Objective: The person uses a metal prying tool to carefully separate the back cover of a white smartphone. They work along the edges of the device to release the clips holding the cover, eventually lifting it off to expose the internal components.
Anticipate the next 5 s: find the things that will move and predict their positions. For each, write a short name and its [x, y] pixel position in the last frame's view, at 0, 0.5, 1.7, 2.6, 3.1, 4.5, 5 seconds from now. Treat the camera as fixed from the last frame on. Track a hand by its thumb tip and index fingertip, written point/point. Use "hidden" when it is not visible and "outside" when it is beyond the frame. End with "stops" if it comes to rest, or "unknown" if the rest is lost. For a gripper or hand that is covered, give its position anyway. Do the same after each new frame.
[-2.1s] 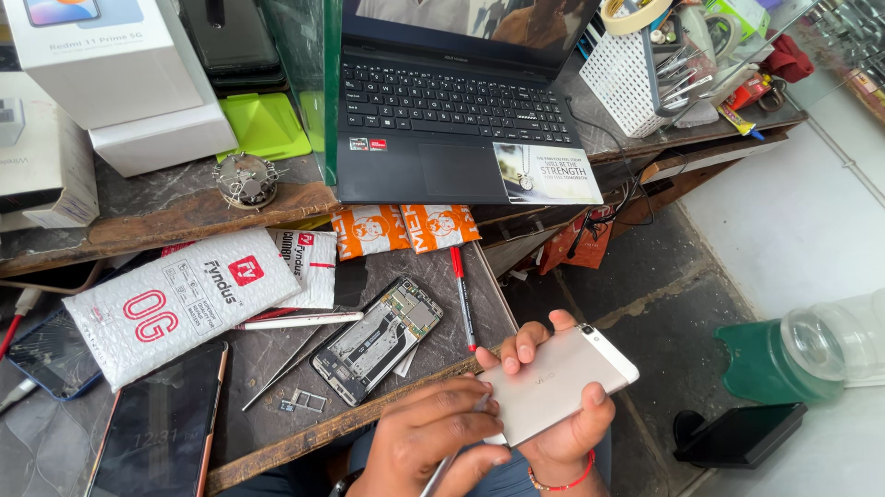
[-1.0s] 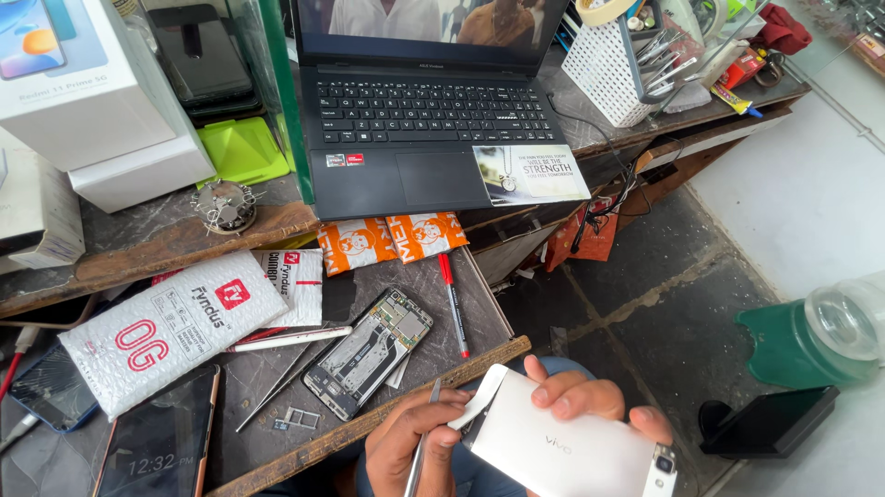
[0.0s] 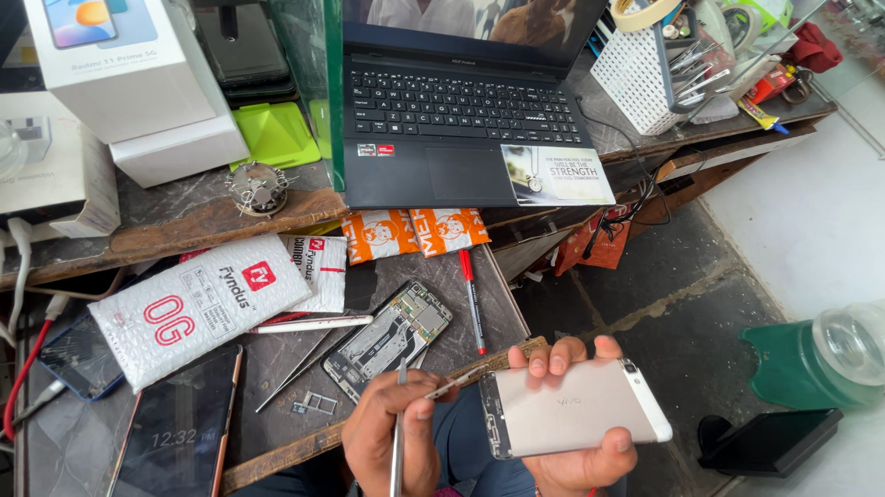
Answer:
white and gold Vivo smartphone: [575, 407] [547, 386] [538, 397] [576, 385] [535, 383] [518, 386] [520, 382]
metal prying tool: [398, 433] [269, 447] [296, 434] [419, 374] [388, 477] [490, 463] [492, 470]
small white phone end cover strip: [442, 391] [326, 376] [308, 416] [300, 395] stops
disassembled black phone with exposed internals: [387, 342] [387, 342] [387, 342] [438, 306] [416, 305] stops
left hand: [424, 392]/[433, 391] [302, 362]/[301, 364] [291, 381]/[287, 368] [409, 349]/[406, 324] [449, 424]/[457, 391] [509, 443]/[493, 450] [514, 464]/[491, 467]
right hand: [628, 435]/[597, 344] [612, 352]/[518, 306] [606, 359]/[510, 313] [651, 355]/[555, 302] [604, 342]/[516, 305] [562, 338]/[482, 325] [570, 338]/[499, 314]

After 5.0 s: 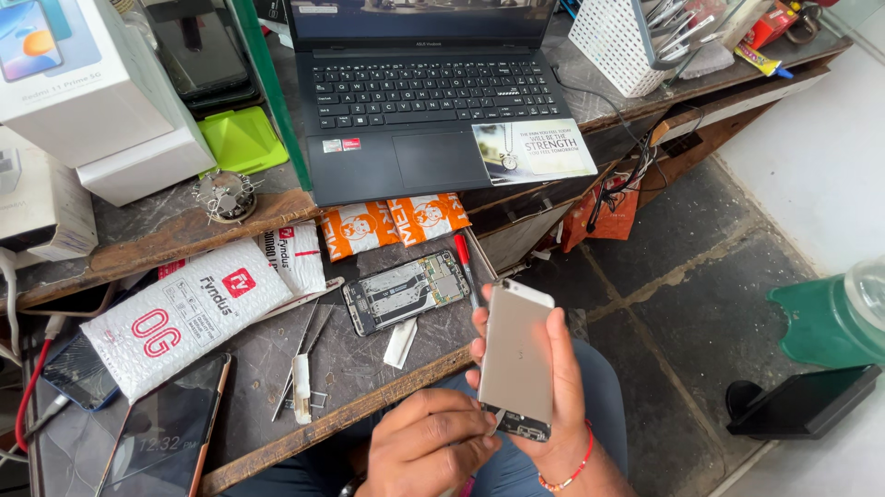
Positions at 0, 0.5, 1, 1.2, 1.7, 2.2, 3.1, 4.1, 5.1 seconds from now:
white and gold Vivo smartphone: [517, 359] [564, 326] [514, 371] [473, 416] [489, 398] [479, 401] [471, 393] [466, 365] [476, 380]
metal prying tool: [483, 449] [470, 440] [444, 427] [439, 432] [415, 440] [343, 457] [372, 463] [380, 449] [372, 462]
left hand: [505, 442]/[481, 445] [472, 484]/[457, 468] [477, 449]/[486, 419] [458, 456]/[472, 436] [465, 420]/[443, 398] [422, 446]/[409, 426] [430, 427]/[409, 440] [420, 402]/[407, 412] [434, 425]/[419, 428]
right hand: [564, 311]/[492, 293] [612, 306]/[579, 294] [521, 329]/[496, 289] [470, 382]/[440, 326] [480, 412]/[460, 386] [488, 411]/[475, 387] [467, 413]/[460, 399] [464, 390]/[456, 380] [472, 402]/[469, 389]

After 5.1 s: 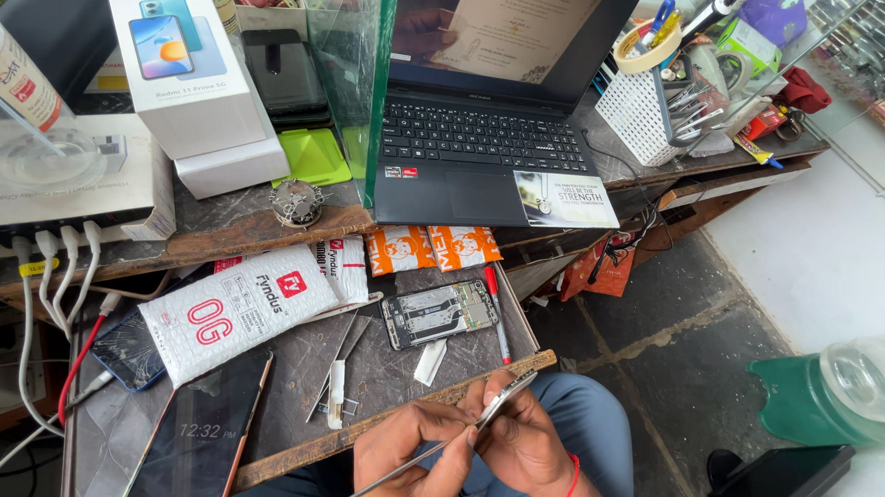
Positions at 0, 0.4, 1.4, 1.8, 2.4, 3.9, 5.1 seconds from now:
white and gold Vivo smartphone: [503, 400] [506, 405] [489, 460] [487, 485] outside [525, 467] [508, 447]
metal prying tool: [412, 464] [420, 469] [398, 434] [393, 422] [417, 441] [348, 359] [281, 421]
left hand: [471, 434]/[457, 436] [475, 435]/[462, 440] [466, 446]/[454, 441] [454, 462]/[440, 451] [473, 482]/[461, 471] [361, 427]/[347, 389] [294, 484]/[272, 472]
right hand: [501, 420]/[495, 409] [503, 425]/[498, 413] [483, 429]/[469, 489] [457, 440]/[442, 490] [472, 471]/outside [532, 388]/[473, 460] [508, 384]/[441, 373]

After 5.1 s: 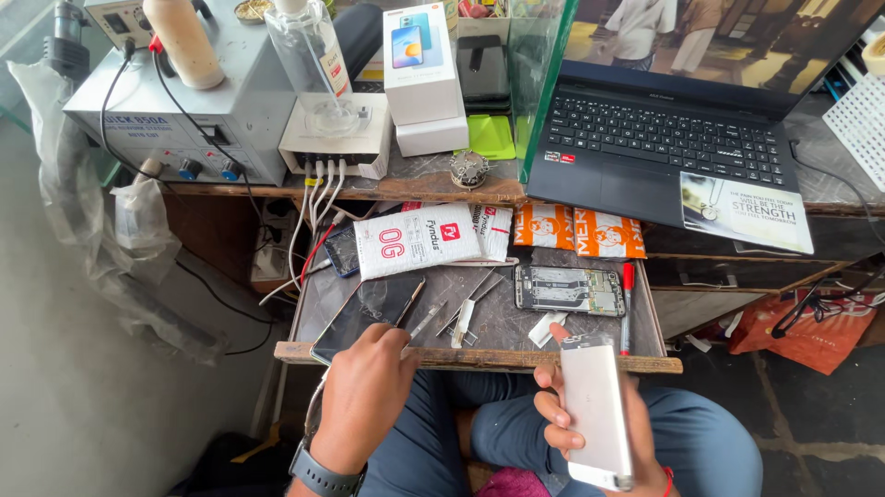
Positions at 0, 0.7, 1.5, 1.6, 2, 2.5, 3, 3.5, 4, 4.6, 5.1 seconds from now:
white and gold Vivo smartphone: [595, 411] [640, 397] [735, 405] [737, 406] [711, 402] [694, 401] [703, 406] [680, 410] [642, 391] stops
metal prying tool: [420, 326] [411, 341] [427, 316] stops
left hand: [417, 354]/[407, 340] [413, 364]/[397, 332] [581, 445]/[582, 399] [602, 467]/[601, 421] [652, 470]/[652, 434] [671, 477]/[679, 447] [657, 464]/[654, 421] [603, 423]/[606, 401] [592, 417]/[596, 382] [602, 414]/[602, 389] [477, 353]/[472, 331]
right hand: [608, 354]/[550, 330] [692, 365]/[605, 316] [833, 407]/[722, 312] [836, 410]/[723, 313] [804, 397]/[697, 310] [768, 386]/[677, 323] [763, 382]/[667, 327] [782, 417]/[715, 331] [684, 371]/[638, 327] [679, 369]/[620, 333] [673, 373]/[640, 333]

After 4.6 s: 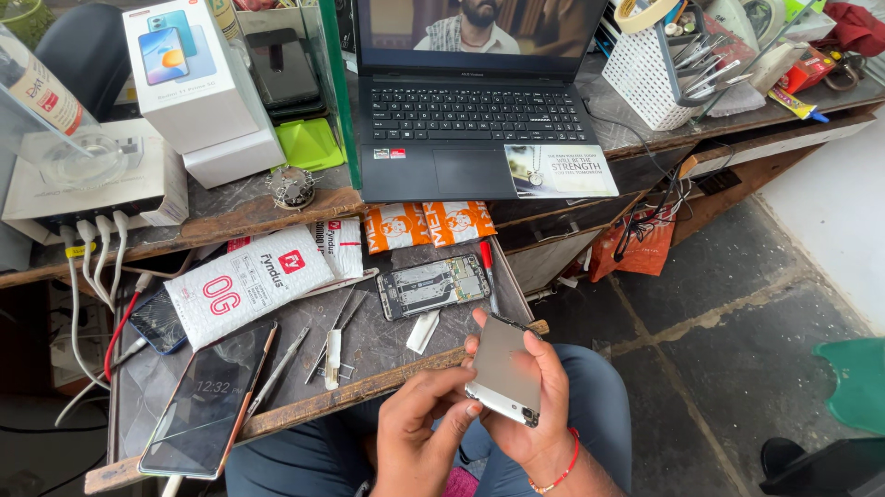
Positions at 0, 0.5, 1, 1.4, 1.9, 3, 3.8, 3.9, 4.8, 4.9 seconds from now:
white and gold Vivo smartphone: [506, 369] [514, 359] [516, 367] [512, 372] [461, 466] [424, 414] [438, 425] [437, 425] [449, 406] [448, 411]
metal prying tool: [278, 370] [278, 370] [282, 340] [371, 419] [339, 432] [315, 408] [343, 408] [344, 409] [385, 439] [386, 424]
left hand: [478, 405]/[472, 379] [335, 397]/[321, 376] [264, 377]/[258, 382] [399, 409]/[396, 386] [371, 437]/[373, 428] [352, 405]/[354, 404] [378, 405]/[374, 400] [380, 405]/[375, 403] [399, 415]/[395, 396] [400, 406]/[396, 393]
right hand: [532, 334]/[476, 315] [529, 337]/[497, 306] [529, 350]/[505, 308] [522, 380]/[520, 330] [461, 439]/[414, 442] [431, 426]/[424, 398] [454, 411]/[430, 401] [455, 410]/[431, 400] stops

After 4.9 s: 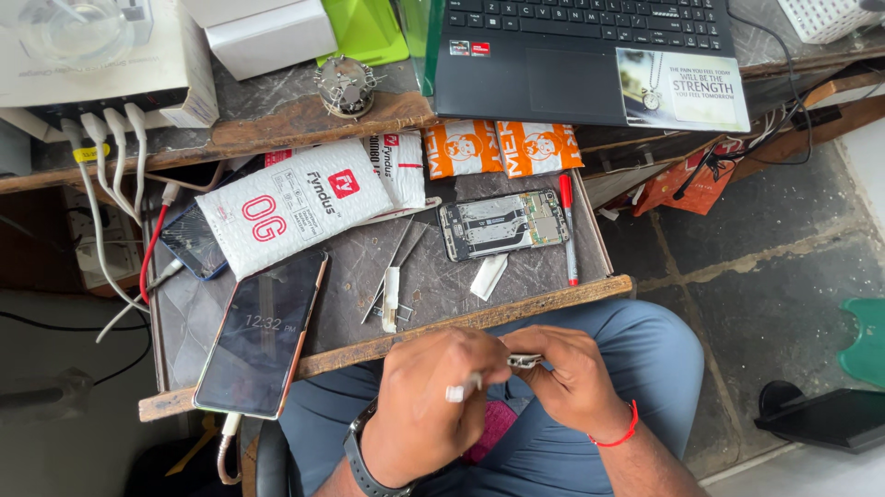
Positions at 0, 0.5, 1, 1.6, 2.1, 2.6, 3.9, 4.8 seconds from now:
white and gold Vivo smartphone: [514, 362] [503, 382] [524, 387] [549, 387] [557, 371] [556, 373] [543, 379] [542, 358]
metal prying tool: [467, 387] [442, 331] [411, 351] [417, 388] [459, 419] [430, 354] [420, 392] [473, 419]
left hand: [484, 368]/[492, 360] [479, 352]/[470, 342] [481, 387]/[457, 367] [496, 399]/[474, 395] [522, 392]/[493, 392] [502, 377]/[484, 372] [508, 398]/[483, 393] [529, 377]/[519, 377]
right hand: [519, 362]/[503, 346] [501, 393]/[497, 376] [518, 403]/[524, 376] [540, 398]/[542, 368] [534, 372]/[552, 357] [533, 381]/[543, 361] [524, 384]/[535, 363] [522, 362]/[535, 348]

